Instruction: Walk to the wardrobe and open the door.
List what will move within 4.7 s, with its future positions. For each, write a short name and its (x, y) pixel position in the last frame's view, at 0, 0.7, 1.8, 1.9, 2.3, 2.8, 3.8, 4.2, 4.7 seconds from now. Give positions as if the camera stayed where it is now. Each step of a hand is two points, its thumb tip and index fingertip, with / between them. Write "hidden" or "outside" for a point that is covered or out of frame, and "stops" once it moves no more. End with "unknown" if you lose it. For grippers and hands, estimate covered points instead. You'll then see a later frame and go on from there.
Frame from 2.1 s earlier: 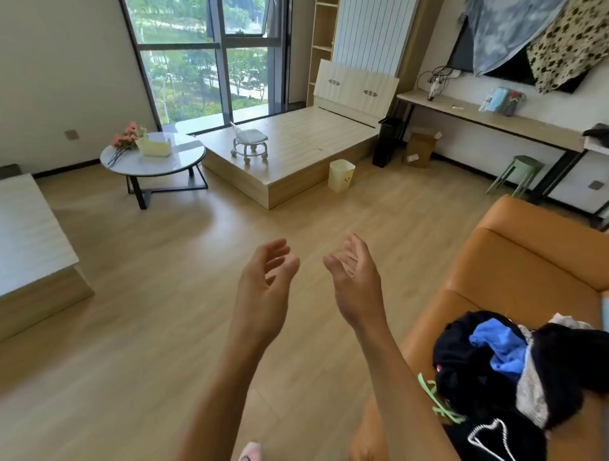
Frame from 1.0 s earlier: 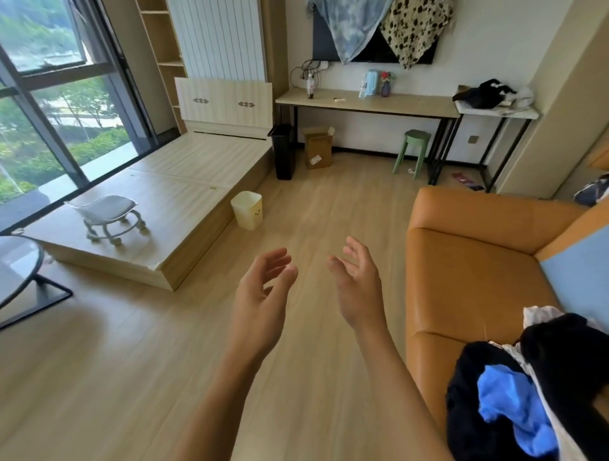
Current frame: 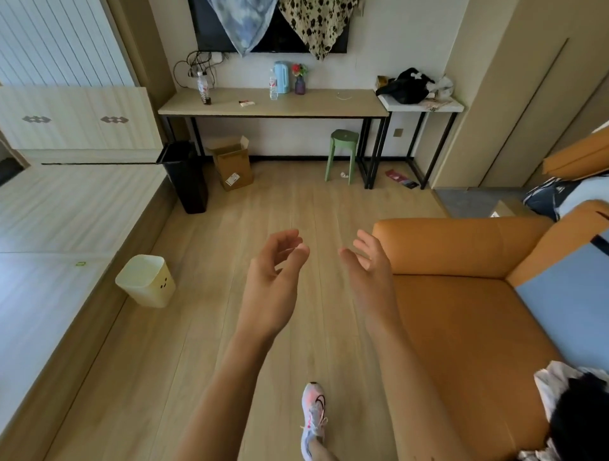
left hand: (302, 244)/(302, 228) (292, 112)/(293, 109) (381, 60)/(384, 59) (390, 56)/(393, 58) (424, 56)/(427, 56) (467, 58)/(471, 58) (575, 49)/(580, 49) (608, 47)/outside outside
right hand: (343, 244)/(360, 225) (317, 125)/(328, 118) (401, 75)/(412, 75) (409, 74)/(420, 74) (438, 72)/(450, 73) (475, 73)/(487, 75) (581, 61)/(594, 62) outside outside

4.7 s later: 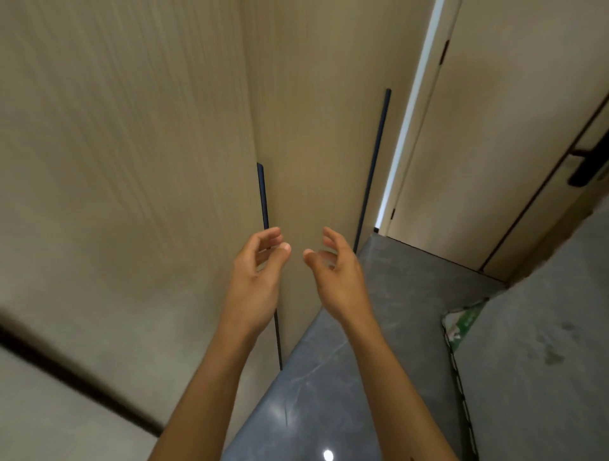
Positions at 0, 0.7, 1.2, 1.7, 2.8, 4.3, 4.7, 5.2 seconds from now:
wooden wardrobe door with black handle: (319, 143) (316, 115) (327, 111) (387, 108) (444, 103) (425, 96) (373, 139) (373, 139)
left hand: (283, 243)/(283, 228) (253, 165)/(246, 158) (271, 155)/(262, 148) (366, 127)/(359, 116) (506, 123)/(494, 106) (403, 97)/(393, 89) (290, 133)/(268, 125) (279, 161)/(253, 143)
right hand: (307, 249)/(324, 225) (259, 189)/(262, 166) (269, 195)/(266, 179) (351, 194)/(360, 194) (453, 168)/(485, 149) (360, 159)/(369, 144) (268, 193)/(258, 184) (271, 201)/(250, 190)

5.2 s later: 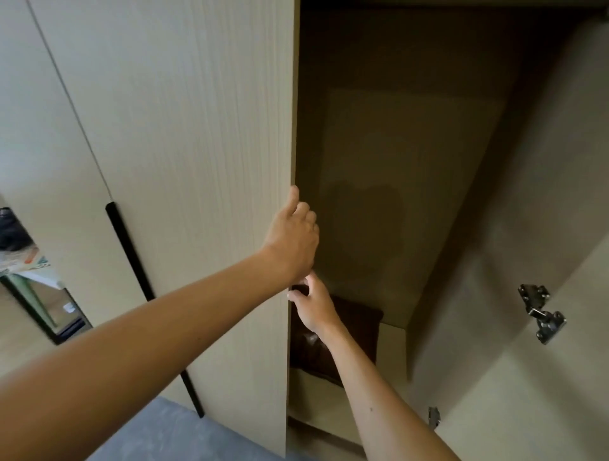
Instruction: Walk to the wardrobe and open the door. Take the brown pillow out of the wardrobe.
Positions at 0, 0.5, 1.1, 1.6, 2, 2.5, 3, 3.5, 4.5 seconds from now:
plain wooden wardrobe door: (205, 209) (159, 219) (86, 216) (43, 219) (30, 223) (24, 225) (34, 221) (190, 383) (190, 383)
left hand: (310, 260)/(308, 224) (223, 291)/(225, 277) (25, 292)/outside outside outside outside outside (106, 283)/(69, 244) (307, 341)/(297, 316)
right hand: (288, 288)/(294, 263) (216, 343)/(205, 332) (76, 354)/(75, 353) outside outside outside outside (140, 304)/(166, 269) (326, 350)/(341, 333)

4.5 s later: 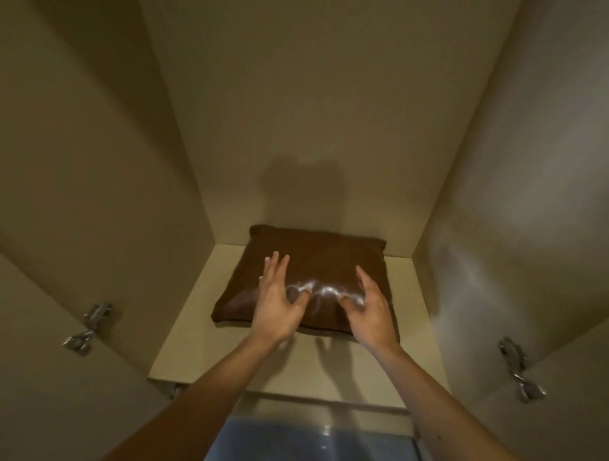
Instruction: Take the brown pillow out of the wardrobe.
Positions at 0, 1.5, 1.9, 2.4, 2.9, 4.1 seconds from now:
brown leather pillow: (309, 280) (282, 333) (281, 355) (280, 363) (282, 352) hidden
left hand: (308, 287)/(283, 253) (318, 353)/(317, 321) (282, 398)/(289, 356) (246, 335)/(218, 312) (248, 345)/(238, 306) unknown
right hand: (339, 296)/(356, 266) (335, 320)/(345, 299) (304, 322)/(322, 290) (311, 322)/(339, 306) (315, 325)/(339, 313) unknown

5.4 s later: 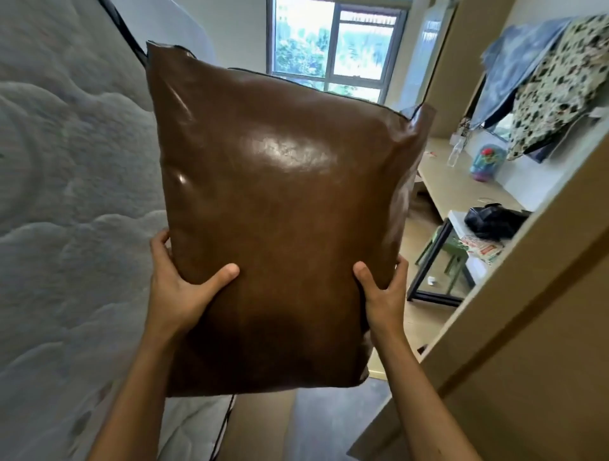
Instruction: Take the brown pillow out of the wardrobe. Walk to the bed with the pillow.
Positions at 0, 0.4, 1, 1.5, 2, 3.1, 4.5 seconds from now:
brown leather pillow: (281, 233) (307, 206) (307, 162) (308, 148) (326, 123) (301, 92) (195, 71)
left hand: (234, 268)/(176, 223) (278, 227)/(229, 200) (293, 178)/(254, 160) (298, 160)/(271, 147) (315, 125)/(295, 123) (291, 92)/(280, 91) (191, 69)/(180, 70)
right hand: (357, 259)/(386, 247) (362, 215)/(380, 211) (356, 170)/(369, 174) (347, 151)/(355, 154) (352, 125)/(361, 128) (318, 90)/(320, 94) (204, 70)/(203, 73)

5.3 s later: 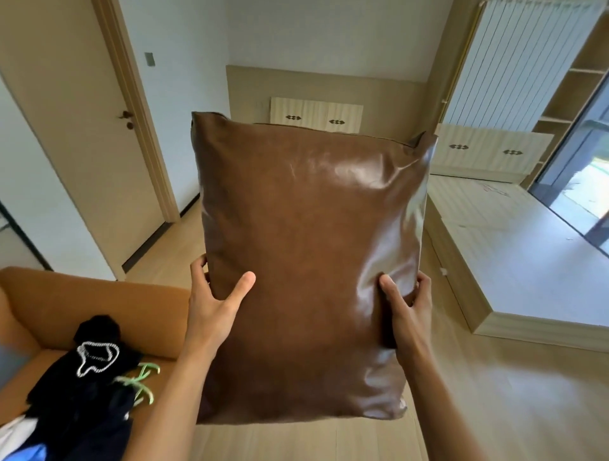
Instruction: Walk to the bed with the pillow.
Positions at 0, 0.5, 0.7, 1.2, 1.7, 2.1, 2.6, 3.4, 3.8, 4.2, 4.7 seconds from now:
brown leather pillow: (306, 271) (306, 172) (293, 155) (263, 119) (229, 107) (196, 105) (175, 93) (200, 89) (220, 84) (236, 84) (248, 84)
left hand: (249, 274)/(214, 252) (279, 168)/(251, 167) (272, 150)/(246, 151) (245, 114)/(230, 113) (214, 103)/(196, 105) (183, 100)/(165, 103) (159, 85)/(147, 85) (188, 81)/(183, 82) (210, 79)/(208, 78) (227, 80)/(225, 78) (241, 78)/(239, 78)
right hand: (383, 276)/(402, 268) (347, 172)/(355, 171) (329, 153)/(337, 154) (292, 119)/(300, 121) (252, 107)/(256, 111) (218, 105)/(222, 108) (197, 95)/(205, 99) (216, 92)/(223, 96) (231, 85)/(239, 91) (246, 88)/(251, 90) (256, 87)/(261, 90)

